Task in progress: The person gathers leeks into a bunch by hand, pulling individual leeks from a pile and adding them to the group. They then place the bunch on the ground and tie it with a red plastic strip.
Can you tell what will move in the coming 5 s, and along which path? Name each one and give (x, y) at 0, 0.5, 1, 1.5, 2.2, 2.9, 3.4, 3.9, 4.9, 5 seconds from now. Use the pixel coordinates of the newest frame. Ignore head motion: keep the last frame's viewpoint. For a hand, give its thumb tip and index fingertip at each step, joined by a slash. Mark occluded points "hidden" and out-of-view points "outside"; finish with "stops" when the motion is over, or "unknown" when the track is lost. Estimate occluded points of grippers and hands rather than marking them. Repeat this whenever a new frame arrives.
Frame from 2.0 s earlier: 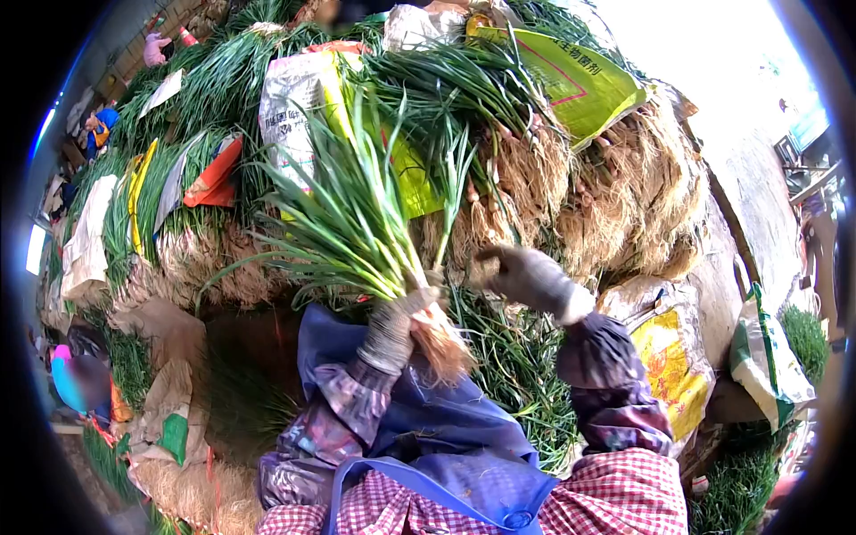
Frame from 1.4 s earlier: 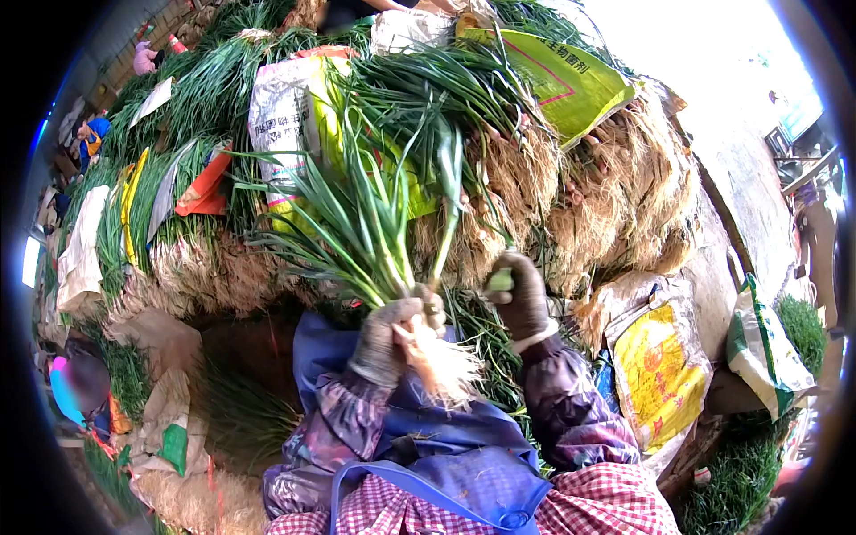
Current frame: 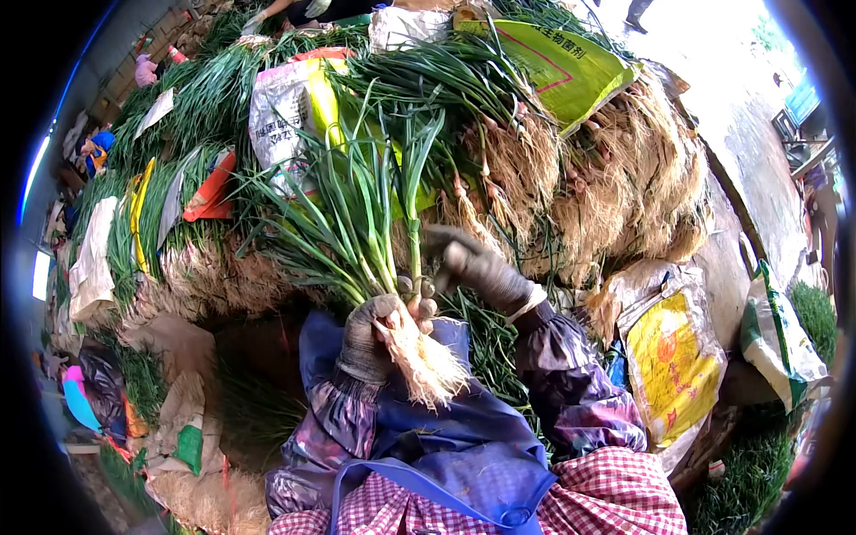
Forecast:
bunch of leeks: (374, 267) (381, 269) (322, 246) (376, 243) (361, 253) (325, 252) (355, 247) (368, 260) (373, 250) (371, 253)
single leek: (456, 181) (456, 181) (456, 181) (456, 181) (456, 181) (456, 181) (456, 168) (405, 244) hidden hidden
single leek: hidden hidden hidden hidden hidden hidden hidden hidden (419, 230) (404, 240)
left hand: (388, 298)/(408, 283) (396, 312)/(425, 282) (340, 296)/(363, 232) (393, 265)/(408, 264) (388, 276)/(401, 274) (324, 296)/(345, 273) (366, 279)/(386, 262) (379, 292)/(401, 278) (391, 277)/(407, 278) (386, 282)/(405, 279)
right hand: (452, 251)/(429, 239) (432, 221)/(411, 237) (471, 277)/(483, 258) (446, 252)/(440, 250) (427, 235)/(434, 230) (466, 265)/(470, 265) (459, 184)/(463, 187) (425, 228)/(424, 196) (437, 280)/(445, 269) (437, 316)/(433, 299)

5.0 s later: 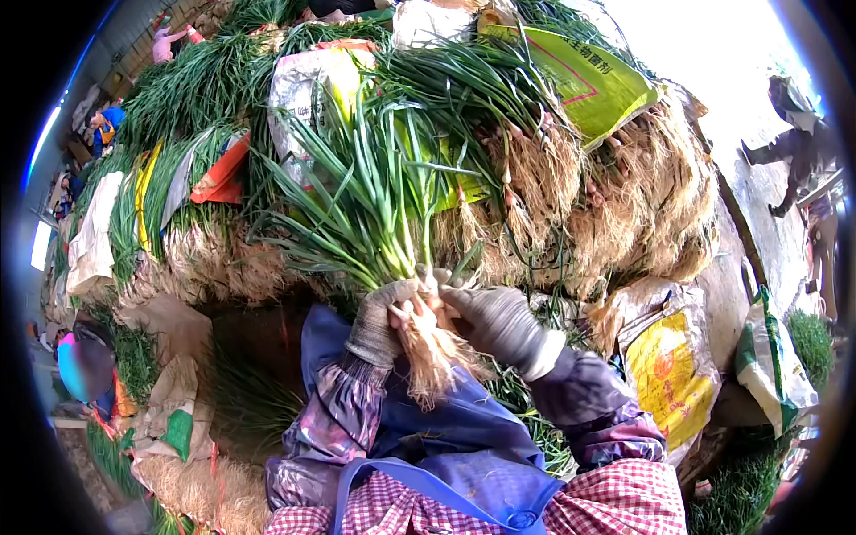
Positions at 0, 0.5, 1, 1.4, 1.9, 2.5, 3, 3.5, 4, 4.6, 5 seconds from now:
bunch of leeks: (392, 251) (379, 257) (378, 255) (375, 251) (370, 258) (360, 264) (367, 254) (366, 240) (386, 236) (379, 237) (373, 246)
single leek: (427, 241) (410, 245) hidden hidden hidden hidden hidden hidden hidden hidden hidden
left hand: (406, 282)/(424, 280) (390, 285)/(407, 285) (380, 292)/(413, 271) (392, 286)/(412, 272) (375, 294)/(404, 273) (372, 298)/(399, 278) (383, 290)/(396, 295) (373, 293)/(408, 275) (387, 272)/(414, 263) (385, 273)/(414, 258) (370, 283)/(407, 271)
right hand: (455, 320)/(452, 303) (452, 304)/(436, 262) (460, 214)/(478, 208) (445, 311)/(439, 302) (468, 278)/(474, 271) (492, 261)/(495, 272) (370, 213)/(375, 206) (516, 130)/(527, 130) (453, 235)/(455, 214) (442, 240)/(443, 232) (485, 269)/(484, 255)

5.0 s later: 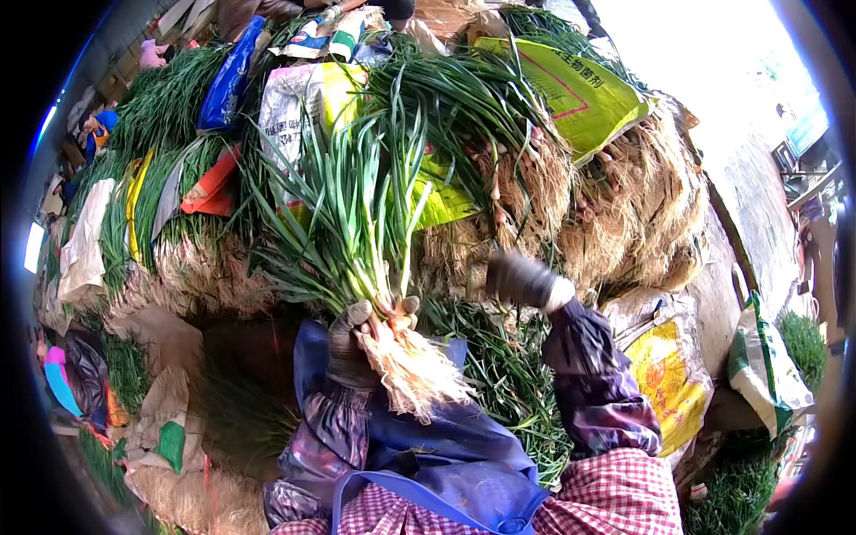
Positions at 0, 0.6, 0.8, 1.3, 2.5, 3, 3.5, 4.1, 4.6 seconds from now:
bunch of leeks: (365, 267) (377, 265) (373, 270) (371, 271) (380, 268) (369, 268) (385, 262) (377, 265) (379, 266)
single leek: hidden (460, 226) (453, 236) (473, 231) (427, 228) (415, 234) hidden hidden hidden
single leek: hidden hidden hidden hidden hidden hidden (453, 210) (417, 228) hidden
left hand: (362, 305)/(399, 292) (386, 295)/(415, 294) (377, 297)/(403, 303) (366, 303)/(407, 284) (391, 306)/(415, 293) (366, 300)/(394, 273) (381, 289)/(393, 302) (365, 297)/(397, 283) (345, 302)/(401, 275)
right hand: (476, 287)/(475, 273) (453, 286)/(455, 276) (445, 315)/(436, 301) (455, 293)/(453, 276) (459, 273)/(460, 267) (486, 337)/(473, 311) (464, 286)/(472, 284) (484, 292)/(476, 274) (529, 207)/(533, 216)

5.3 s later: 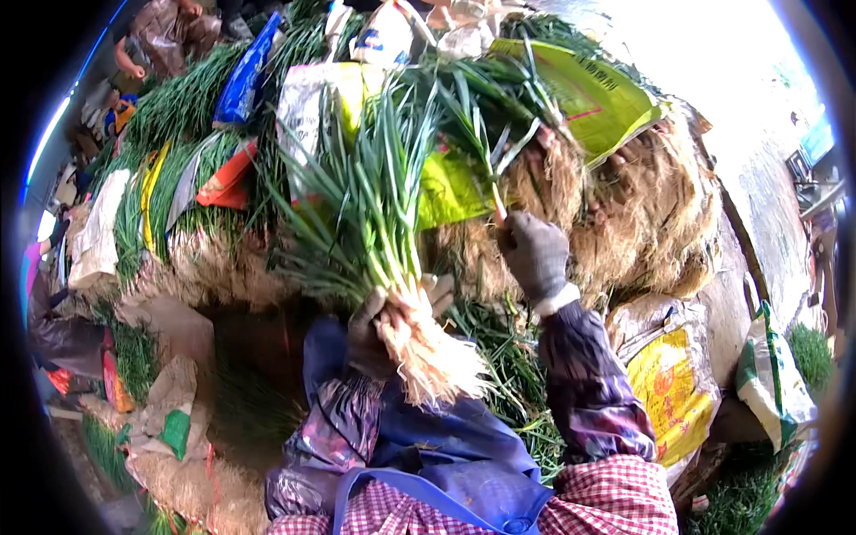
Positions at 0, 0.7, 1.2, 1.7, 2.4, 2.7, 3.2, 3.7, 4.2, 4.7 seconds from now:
bunch of leeks: (391, 257) (395, 262) (393, 255) (395, 258) (389, 260) (374, 249) (360, 255) (389, 264) (398, 259) (389, 263)
single leek: (491, 181) (437, 237) hidden hidden hidden hidden hidden hidden hidden hidden
single leek: hidden hidden hidden (462, 186) (422, 251) hidden hidden hidden hidden hidden
left hand: (373, 288)/(417, 268) (380, 292)/(418, 280) (373, 286)/(409, 270) (371, 287)/(411, 280) (374, 284)/(387, 309) (365, 291)/(408, 289) (368, 290)/(383, 308) (377, 298)/(414, 282) (374, 287)/(414, 280) (366, 288)/(420, 286)
right hand: (503, 230)/(512, 237) (471, 242)/(472, 246) (513, 234)/(521, 228) (476, 230)/(488, 226) (494, 190)/(502, 175) (434, 268)/(424, 243) (543, 185)/(546, 168) (549, 209)/(540, 203) (447, 272)/(446, 264) (471, 288)/(459, 262)

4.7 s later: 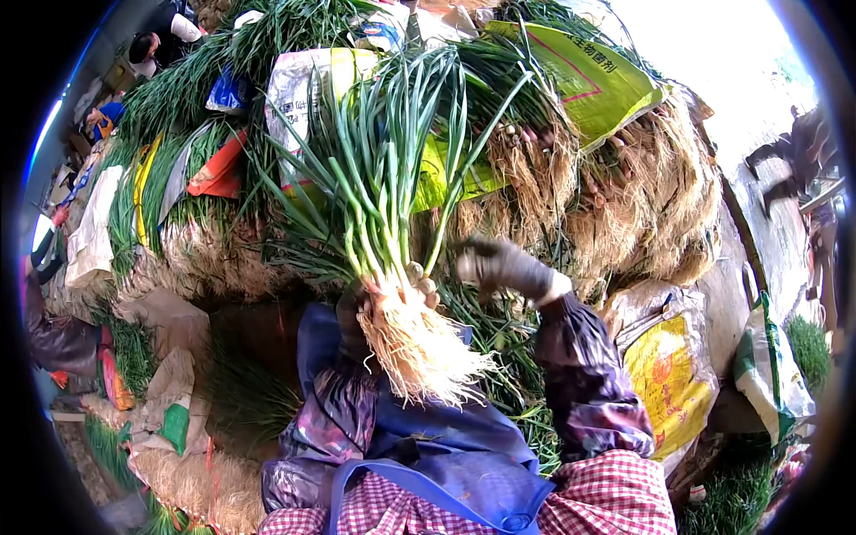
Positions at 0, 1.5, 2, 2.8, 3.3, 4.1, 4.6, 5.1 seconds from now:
single leek: hidden hidden hidden hidden hidden hidden (455, 198) (433, 221)
left hand: (357, 274)/(413, 271) (367, 277)/(374, 293) (359, 278)/(415, 261) (370, 278)/(410, 263) (357, 278)/(407, 266) (354, 288)/(410, 251) (357, 287)/(404, 257) (355, 286)/(415, 258)
right hand: (466, 273)/(454, 246) (446, 311)/(443, 297) (495, 161)/(513, 153) (460, 229)/(436, 236) (470, 284)/(479, 276) (476, 145)/(489, 140) (477, 255)/(473, 252) (476, 253)/(460, 250)

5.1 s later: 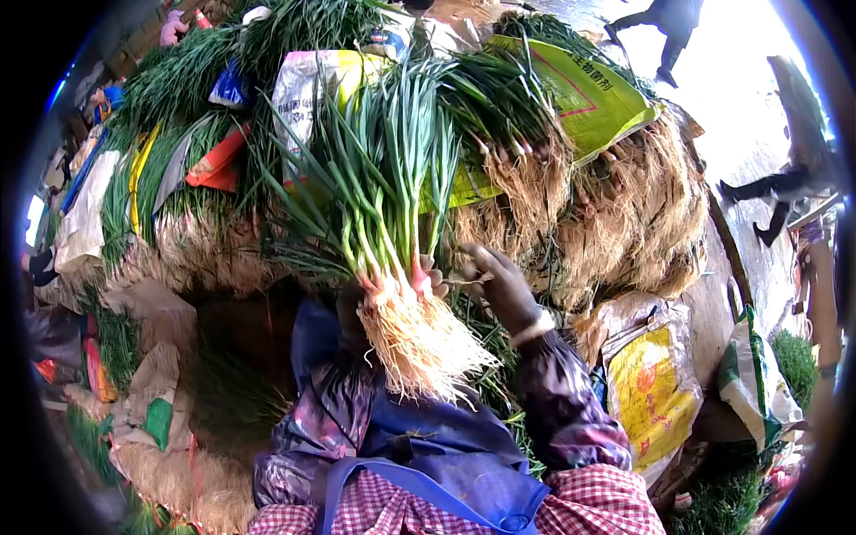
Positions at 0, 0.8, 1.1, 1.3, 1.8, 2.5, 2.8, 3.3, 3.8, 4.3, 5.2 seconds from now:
bunch of leeks: (388, 243) (334, 259) (315, 267) (316, 275) (350, 304) (220, 363) (205, 324) (142, 424) (236, 408) (242, 403) (197, 432)
left hand: (358, 279)/(416, 256) (383, 261)/(395, 285) (397, 255)/(422, 257) (416, 268)/(429, 279) (438, 334)/(458, 350) (343, 358)/(392, 364) (332, 327)/(370, 318) (171, 396)/(178, 388) (271, 414)/(277, 411) (280, 414)/(289, 406) (217, 334)/(212, 324)
right hand: (475, 254)/(458, 252) (383, 324)/(387, 262) (398, 287)/(411, 239) (393, 317)/(404, 255) (388, 141)/(398, 135) (498, 372)/(480, 279) (382, 433)/(381, 371) (400, 259)/(382, 267) (448, 278)/(447, 270) (457, 284)/(455, 284) (499, 314)/(504, 309)

